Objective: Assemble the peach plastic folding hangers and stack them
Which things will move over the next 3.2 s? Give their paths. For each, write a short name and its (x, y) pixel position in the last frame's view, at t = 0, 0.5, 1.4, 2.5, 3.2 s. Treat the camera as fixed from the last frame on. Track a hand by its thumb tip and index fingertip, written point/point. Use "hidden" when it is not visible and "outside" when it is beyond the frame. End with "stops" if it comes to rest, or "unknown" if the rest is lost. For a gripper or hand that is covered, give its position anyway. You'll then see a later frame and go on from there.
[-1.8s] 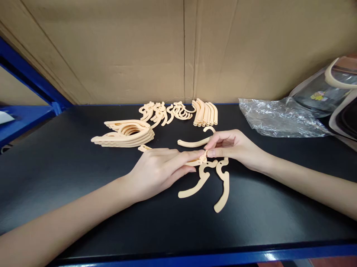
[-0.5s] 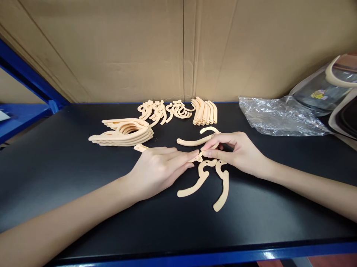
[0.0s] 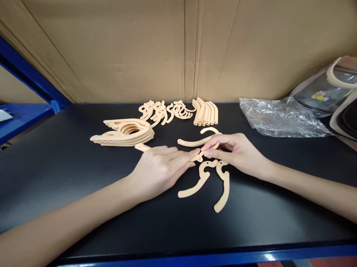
peach plastic hanger hook: (216, 132) (195, 122) (176, 123) (182, 128) (190, 132)
peach plastic hanger arm: (170, 156) (159, 162) (156, 170) (156, 171) (162, 173)
peach plastic hanger arm: (196, 143) (203, 141) (207, 156) (209, 156) (215, 159)
left hand: (193, 161)/(199, 153) (190, 155)/(191, 146) (179, 140)/(186, 140) (182, 147)/(189, 147) (188, 149)/(197, 150)
right hand: (205, 155)/(201, 154) (215, 141)/(209, 123) (201, 158)/(201, 154) (207, 160)/(208, 159) (207, 161)/(212, 161)

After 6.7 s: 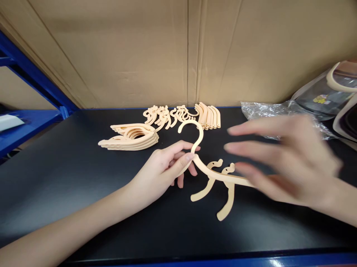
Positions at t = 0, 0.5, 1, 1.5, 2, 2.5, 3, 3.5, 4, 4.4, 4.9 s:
peach plastic hanger hook: (199, 127) (195, 124) (210, 113) (237, 122) (256, 105) (273, 100) (264, 109) (258, 111) (250, 115) (243, 118) (236, 125)
peach plastic hanger arm: (172, 176) (174, 175) (191, 142) (210, 163) (222, 140) (219, 147) (219, 151) (216, 155) (215, 158) (212, 162) (213, 163)
peach plastic hanger arm: (220, 177) (216, 171) (232, 139) (276, 157) (277, 109) (272, 146) (272, 155) (267, 153) (261, 152) stops
peach notched hanger end piece: (210, 184) (210, 184) (210, 184) (210, 184) (209, 180) (184, 164) (171, 158) (175, 160) (174, 161) (178, 168) (179, 168)
left hand: (196, 156)/(201, 155) (196, 155)/(199, 150) (182, 148)/(183, 149) (205, 171)/(209, 158) (205, 187)/(215, 169) (186, 164)/(195, 161) (189, 154)/(183, 152) (190, 154)/(178, 167) (194, 160)/(181, 170) (198, 172)/(180, 172) (194, 173)/(178, 172)

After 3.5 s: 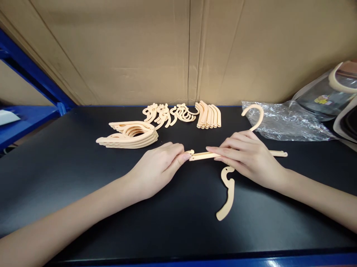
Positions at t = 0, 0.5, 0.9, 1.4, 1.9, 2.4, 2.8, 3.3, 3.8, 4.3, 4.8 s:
peach plastic hanger hook: (260, 109) (252, 113) (245, 117) (237, 123) (235, 125) (234, 127) (232, 131) (231, 134) (230, 134) (229, 135) (235, 124)
peach plastic hanger arm: (216, 154) (215, 157) (212, 161) (213, 161) (212, 162) (212, 162) (211, 163) (212, 161) (212, 162) (211, 161) (212, 158)
peach plastic hanger arm: (268, 152) (262, 151) (261, 151) (260, 152) (260, 152) (260, 152) (260, 153) (260, 153) (259, 152) (257, 151) (257, 149)
peach notched hanger end piece: (175, 158) (173, 159) (177, 167) (178, 167) (178, 167) (178, 167) (177, 167) (177, 166) (178, 166) (178, 166) (162, 151)
left hand: (190, 152)/(177, 165) (193, 159)/(180, 168) (197, 170)/(179, 171) (194, 172)/(177, 170) (195, 171)/(175, 169) (195, 169)/(173, 169) (196, 170)/(173, 167) (193, 165)/(174, 164) (191, 167)/(176, 170) (192, 166)/(175, 169) (186, 161)/(185, 159)
right hand: (218, 156)/(207, 150) (217, 159)/(205, 153) (216, 164)/(204, 157) (216, 165)/(204, 160) (216, 167)/(206, 163) (217, 167)/(205, 162) (216, 169)/(206, 166) (217, 167)/(206, 163) (215, 168)/(207, 165) (216, 168)/(208, 164) (214, 164)/(213, 160)

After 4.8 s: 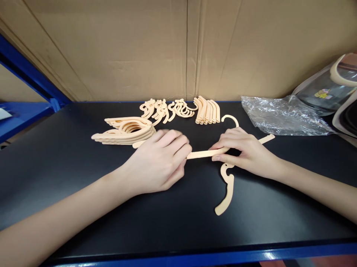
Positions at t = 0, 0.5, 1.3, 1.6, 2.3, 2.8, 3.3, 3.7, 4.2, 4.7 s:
peach plastic hanger hook: (234, 119) (227, 123) (211, 122) (211, 124) (195, 141) (184, 147) (179, 151) hidden hidden hidden
peach plastic hanger arm: (211, 154) (209, 155) (198, 157) (197, 156) (182, 154) (166, 159) (159, 153) (163, 143) (161, 140) (160, 140)
peach plastic hanger arm: (257, 143) (250, 140) (230, 137) (229, 140) (214, 156) (197, 165) (188, 167) stops
peach notched hanger end piece: (159, 147) (187, 131) (192, 145) (188, 154) (178, 142) (170, 144) (169, 143) (169, 141) (167, 137) (166, 138)
peach notched hanger end piece: (230, 188) (230, 188) (230, 188) (230, 188) (230, 188) (232, 174) (235, 170) (228, 150) (230, 147) (230, 153)
left hand: (184, 156)/(183, 155) (172, 149)/(189, 152) (185, 163)/(194, 155) (177, 161)/(197, 155) (182, 149)/(184, 143) (173, 144)/(172, 148) (177, 147)/(186, 144) (193, 167)/(188, 168) (192, 164)/(183, 167) (197, 168)/(188, 172)
right hand: (212, 159)/(212, 155) (211, 161)/(209, 144) (213, 151)/(211, 130) (215, 149)/(210, 135) (214, 178)/(201, 156) (221, 150)/(225, 141) (218, 158)/(215, 149) (215, 152)/(214, 148) (221, 148)/(214, 149) (212, 161)/(214, 157)

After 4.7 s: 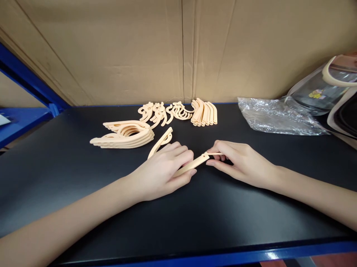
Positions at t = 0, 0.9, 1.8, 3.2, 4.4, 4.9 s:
peach plastic hanger hook: hidden hidden hidden (183, 148) (181, 146) (207, 167)
peach plastic hanger arm: (157, 144) (161, 147) (163, 147) (154, 146) (162, 149) (193, 188)
peach plastic hanger arm: (186, 168) (186, 174) (187, 174) (199, 176) (201, 168) (223, 174)
peach notched hanger end piece: (163, 142) (169, 144) (170, 144) (159, 141) hidden (189, 172)
peach notched hanger end piece: (226, 154) (227, 163) (225, 167) (220, 153) (201, 163) (218, 164)
left hand: (194, 170)/(185, 174) (197, 177)/(180, 180) (197, 180)/(182, 182) (184, 155)/(188, 149) (172, 152)/(190, 141) (176, 167)/(201, 149)
right hand: (209, 163)/(211, 159) (211, 165)/(218, 172) (211, 173)/(218, 175) (210, 178)/(220, 171) (220, 170)/(200, 164) (219, 157)/(206, 162)

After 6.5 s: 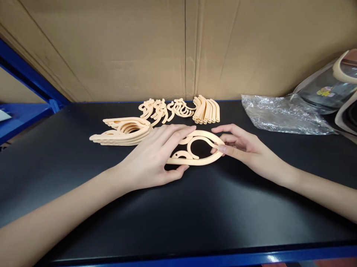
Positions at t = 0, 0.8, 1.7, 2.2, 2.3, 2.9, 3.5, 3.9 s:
left hand: (184, 161)/(194, 130) (186, 162)/(197, 135) (187, 163)/(202, 139) (189, 165)/(199, 137) (189, 165)/(198, 137) (188, 164)/(197, 136) stops
right hand: (218, 147)/(212, 134) (217, 149)/(212, 140) (217, 153)/(213, 142) (217, 153)/(214, 142) (218, 153)/(214, 142) (216, 154)/(213, 142) stops

